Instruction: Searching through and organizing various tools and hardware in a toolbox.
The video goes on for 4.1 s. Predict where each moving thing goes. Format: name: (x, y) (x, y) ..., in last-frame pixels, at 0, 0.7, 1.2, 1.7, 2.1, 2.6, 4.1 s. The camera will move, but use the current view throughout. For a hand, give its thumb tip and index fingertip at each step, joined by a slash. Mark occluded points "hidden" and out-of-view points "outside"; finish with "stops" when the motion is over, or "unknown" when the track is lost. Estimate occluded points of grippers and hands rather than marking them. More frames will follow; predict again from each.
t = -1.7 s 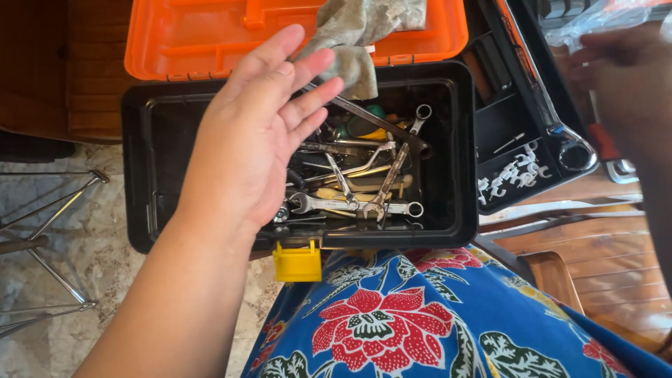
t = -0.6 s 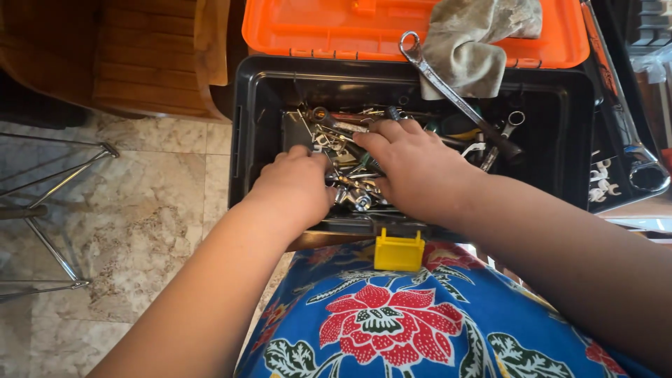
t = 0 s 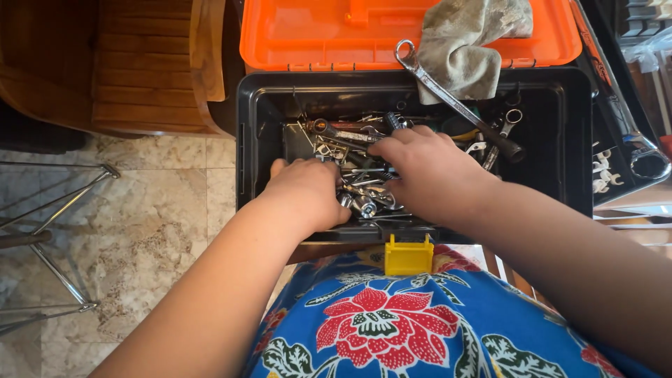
large chrome offset ring wrench: hidden hidden (470, 78) (550, 72) (404, 77) (389, 98) (586, 83)
left hand: (349, 220)/(333, 191) (366, 196)/(344, 194) (293, 106)/(309, 101) (362, 203)/(350, 176) (434, 184)/(434, 123) (237, 14)/(316, 14) (382, 152)/(383, 140)
right hand: (395, 189)/(377, 155) (387, 207)/(375, 180) (450, 109)/(431, 98) (504, 51)/(472, 46) (399, 114)/(376, 107) (396, 118)/(389, 39) (588, 146)/(599, 122)

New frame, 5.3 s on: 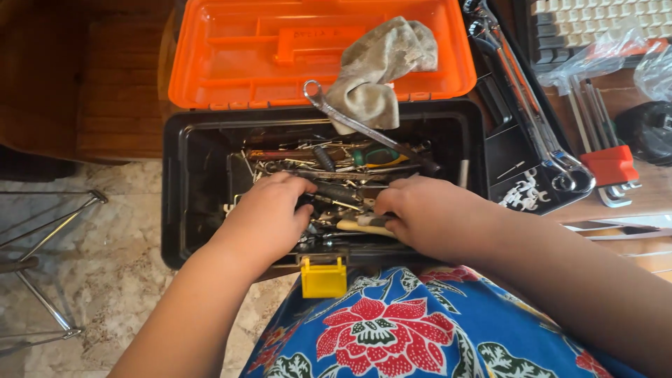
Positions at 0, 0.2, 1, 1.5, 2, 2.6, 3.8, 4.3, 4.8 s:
bunch of cream and grey handled shears: (359, 223) (355, 221) (378, 211) (347, 180) (321, 202) (351, 172) (657, 81) hidden hidden
left hand: (311, 208)/(313, 188) (309, 212)/(311, 192) (291, 193)/(296, 169) (330, 195)/(344, 171) (320, 167)/(340, 183) (366, 156)/(379, 139) (438, 181)/(431, 123) (442, 176)/(430, 126) (432, 171)/(420, 125)
right hand: (386, 227)/(376, 212) (377, 234)/(381, 219) (391, 221)/(376, 196) (378, 199)/(356, 172) (343, 224)/(336, 185) (372, 225)/(366, 141) (620, 107)/(640, 91) unknown

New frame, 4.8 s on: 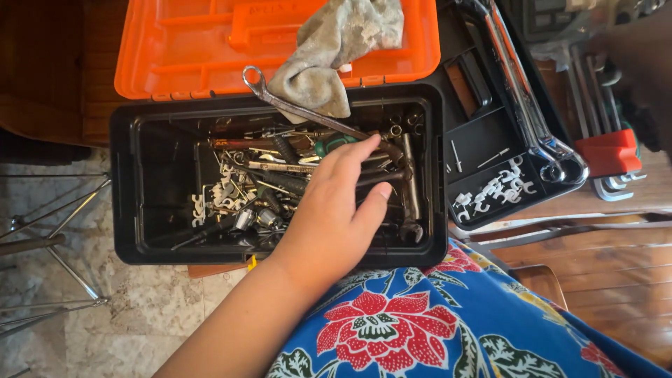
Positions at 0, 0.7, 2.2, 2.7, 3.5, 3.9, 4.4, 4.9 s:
silver combination wrench: hidden hidden hidden (344, 218) (378, 189) (377, 190) (405, 178) (397, 201)
long twist drill bit: hidden hidden hidden hidden (325, 177) (334, 180) (365, 193) (360, 194)
left hand: (385, 190)/(374, 139) (279, 192)/(276, 160) (278, 231)/(282, 209) (278, 243)/(276, 215) (284, 216)/(278, 180) (289, 230)/(279, 188) (235, 204)/(245, 172) (263, 215)/(265, 188)

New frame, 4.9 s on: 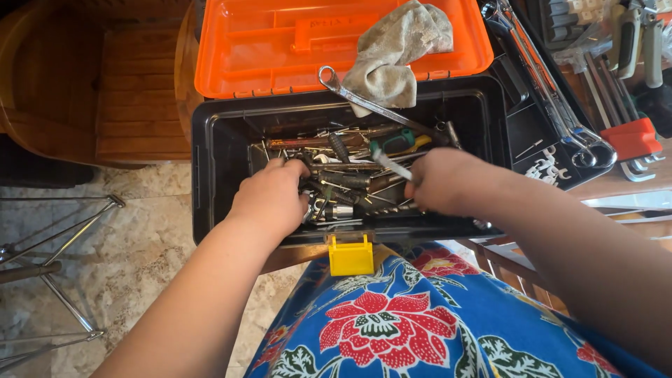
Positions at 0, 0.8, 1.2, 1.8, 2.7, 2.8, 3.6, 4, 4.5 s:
silver combination wrench: (430, 187) (430, 176) (431, 168) (429, 171) (391, 185) (390, 185) (433, 167) (440, 162) (439, 165)
long twist drill bit: (403, 176) (399, 175) (417, 155) (412, 158) (378, 182) (377, 183) (426, 157) (431, 155) (431, 155)
black and green threaded extractor with crossbar: (344, 180) (344, 180) (344, 180) (342, 175) (322, 203) (319, 203) (381, 165) (393, 161) (393, 167)
left hand: (304, 200)/(304, 175) (306, 206)/(307, 177) (309, 205)/(306, 172) (315, 209)/(317, 177) (317, 213)/(316, 197) (318, 213)/(317, 198) (309, 218)/(297, 208) (313, 226)/(304, 207) (321, 206)/(327, 200)
right hand: (415, 192)/(415, 192) (410, 187)/(409, 195) (400, 175)/(392, 176) (401, 181)/(393, 176) (368, 206)/(363, 192) (363, 207)/(361, 196) (407, 169)/(396, 166) (415, 167)/(405, 162) (416, 170)/(404, 166)

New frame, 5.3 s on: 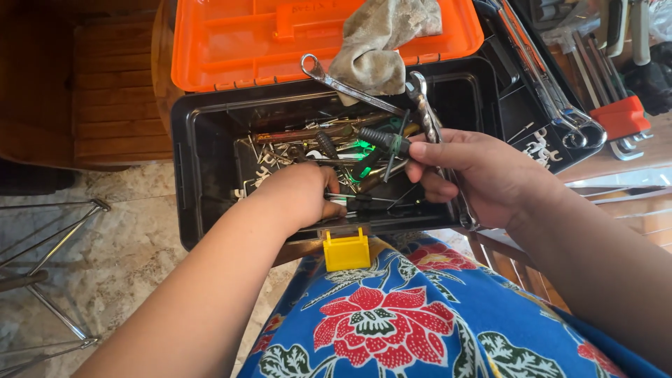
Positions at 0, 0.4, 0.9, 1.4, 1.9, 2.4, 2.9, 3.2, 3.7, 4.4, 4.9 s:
silver combination wrench: (443, 152) (450, 151) (456, 144) (457, 146) (456, 146) (471, 134) (513, 120) (548, 111) (564, 122) (551, 114) (544, 136)
long twist drill bit: (437, 147) (442, 145) (449, 139) (449, 139) (448, 140) (464, 127) (505, 118) (541, 109) (558, 119) (545, 110) (544, 126)
black and green threaded extractor with crossbar: (397, 144) (402, 138) (410, 129) (410, 131) (408, 131) (424, 111) (469, 89) (512, 73) (527, 88) (514, 81) (520, 102)
chrome socket adapter with black band: hidden hidden (300, 188) (264, 153) (253, 134) (275, 115) (341, 115) (371, 111) (400, 98) (425, 105) (417, 114)
left hand: (338, 218)/(331, 194) (328, 216)/(322, 191) (310, 184)/(306, 190) (245, 117)/(285, 130) (233, 86)/(274, 109) (235, 62)/(286, 87) (312, 62)/(354, 90) (348, 59)/(384, 90) (382, 45)/(414, 80) (412, 57)/(437, 94) (405, 68)/(431, 102)
right hand: (417, 148)/(415, 157) (426, 143)/(423, 157) (433, 135)/(433, 158) (434, 134)/(432, 156) (433, 136)/(433, 159) (452, 118)/(450, 147) (498, 101)/(485, 118) (540, 86)/(525, 95) (558, 97)/(548, 109) (540, 91)/(533, 103) (532, 111)/(523, 113)

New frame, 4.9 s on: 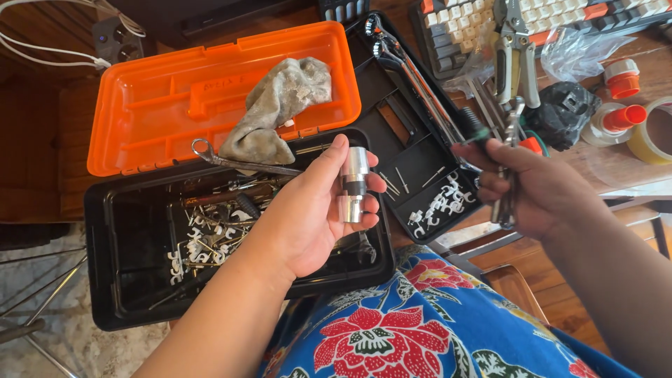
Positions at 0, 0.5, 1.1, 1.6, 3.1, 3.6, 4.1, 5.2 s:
bunch of cream and grey handled shears: (512, 47) (512, 47) (512, 47) (546, 64) (554, 62) stops
silver combination wrench: (508, 168) (525, 162) (533, 155) (576, 132) (587, 142) (522, 144) (520, 149) (523, 125)
long twist drill bit: (506, 158) (528, 150) (534, 148) (578, 123) hidden hidden (506, 145) (518, 136)
black and green threaded extractor with crossbar: (480, 134) (499, 138) (500, 139) (542, 118) (523, 119) stops
chrome socket adapter with black band: (354, 186) (352, 191) (348, 193) (345, 191) (375, 180) (381, 177) (400, 166) (432, 160)
left hand: (336, 142)/(373, 165) (334, 147)/(372, 170) (329, 150)/(368, 173) (325, 147)/(364, 169) (361, 134)/(394, 160) (371, 131)/(401, 159) (388, 119)/(422, 147) (422, 118)/(452, 140)
right hand: (492, 144)/(484, 147) (511, 144)/(506, 144) (516, 140)/(512, 145) (555, 123)/(553, 125) (566, 158)/(576, 149) (520, 161)/(526, 142) (519, 160)/(525, 138) (543, 130)/(538, 118)

